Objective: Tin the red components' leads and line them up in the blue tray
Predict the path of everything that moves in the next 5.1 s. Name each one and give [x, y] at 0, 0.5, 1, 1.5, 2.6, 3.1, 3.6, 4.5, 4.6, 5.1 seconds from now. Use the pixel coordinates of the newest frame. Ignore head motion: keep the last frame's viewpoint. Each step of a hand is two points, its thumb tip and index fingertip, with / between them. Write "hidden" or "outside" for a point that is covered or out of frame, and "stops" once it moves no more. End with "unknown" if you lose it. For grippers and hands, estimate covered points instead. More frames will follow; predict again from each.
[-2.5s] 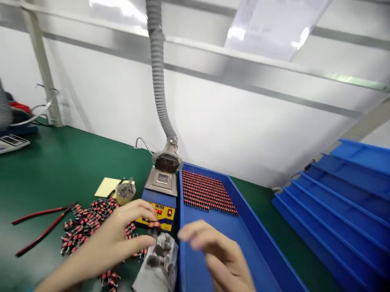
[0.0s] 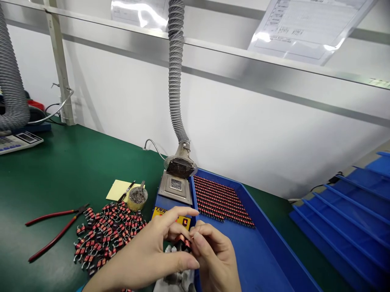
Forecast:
red and black coil component: [185, 242] [182, 236] [174, 235] [172, 231] [171, 233] [174, 242] [175, 243] stops
left hand: [195, 264]/[197, 216] [196, 241]/[202, 224] [194, 232]/[192, 246] [192, 226]/[191, 239] [191, 229]/[189, 242] [191, 239]/[192, 254] [189, 239]/[195, 255] [190, 236]/[195, 250] [191, 238]/[197, 253] [192, 239]/[196, 255]
right hand: [195, 233]/[190, 241] [199, 233]/[194, 246] [193, 235]/[193, 238] [194, 233]/[196, 233] [197, 240]/[194, 245] [197, 242]/[191, 250] [198, 241]/[192, 252] [197, 242]/[193, 239] [198, 237]/[192, 245] [201, 235]/[193, 248]

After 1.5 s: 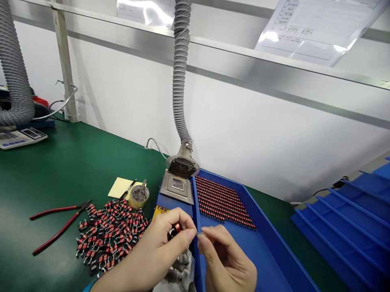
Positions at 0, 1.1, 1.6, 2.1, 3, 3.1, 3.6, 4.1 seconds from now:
red and black coil component: [175, 230] [174, 232] [177, 241] [178, 242] [178, 244] stops
left hand: [196, 226]/[194, 239] [195, 229]/[192, 241] [194, 238]/[195, 254] [192, 238]/[198, 255] [193, 235]/[198, 249] [194, 238]/[200, 253] [196, 238]/[199, 255] [196, 235]/[198, 249]
right hand: [197, 233]/[199, 232] [200, 240]/[197, 245] [200, 241]/[194, 249] [201, 241]/[195, 252] [200, 242]/[197, 239] [201, 237]/[195, 245] [204, 236]/[196, 248] [203, 241]/[198, 242]

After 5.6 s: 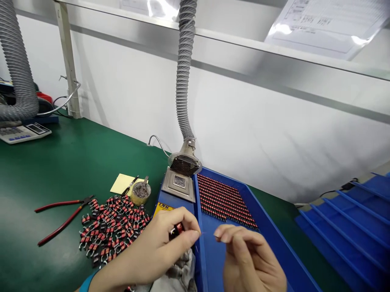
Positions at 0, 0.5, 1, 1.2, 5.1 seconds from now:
red and black coil component: [176, 230] [188, 221] [175, 229] [178, 231] [231, 221]
left hand: [198, 232]/[199, 238] [196, 224]/[203, 212] [164, 184]/[163, 192] [185, 218]/[185, 206] unknown
right hand: [233, 233]/[231, 241] [193, 226]/[193, 215] [181, 227]/[180, 223] [184, 225]/[183, 222] [230, 214]/[230, 214]

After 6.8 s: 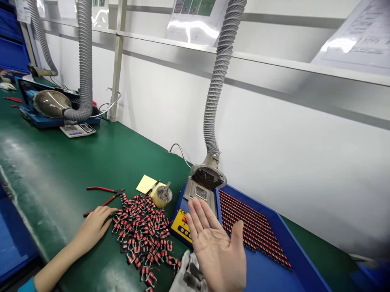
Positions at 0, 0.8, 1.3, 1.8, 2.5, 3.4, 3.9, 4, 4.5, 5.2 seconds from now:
red and black coil component: hidden [114, 214] [233, 240] [215, 230] [219, 237] [213, 241] [212, 240] [212, 239] [201, 229] [201, 229]
left hand: [111, 217]/[118, 212] [115, 215]/[114, 221] [224, 246]/[228, 245] [228, 219]/[222, 224] [237, 254]/[230, 213] [229, 264]/[227, 219] [225, 262]/[229, 222] [224, 256]/[230, 223] [221, 232]/[218, 242] [222, 231]/[218, 241]

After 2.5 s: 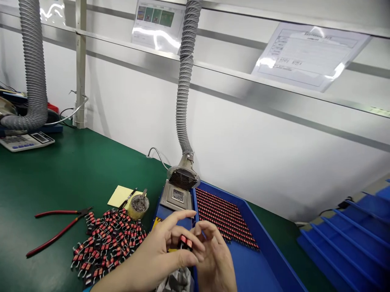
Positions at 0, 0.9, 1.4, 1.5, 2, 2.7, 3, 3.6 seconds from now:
red and black coil component: [186, 243] [181, 249] [179, 248] [180, 247] [168, 239] stops
left hand: [201, 259]/[197, 214] [195, 272]/[195, 221] [191, 271]/[196, 224] [191, 264]/[197, 224] [187, 237]/[186, 249] [188, 236]/[185, 249] [186, 231]/[183, 244] [186, 234]/[183, 249]
right hand: [210, 236]/[200, 231] [192, 240]/[186, 252] [191, 239]/[188, 250] [192, 239]/[189, 250] [188, 241]/[187, 244] [189, 243]/[188, 247] [189, 239]/[189, 238] [190, 239]/[192, 236]

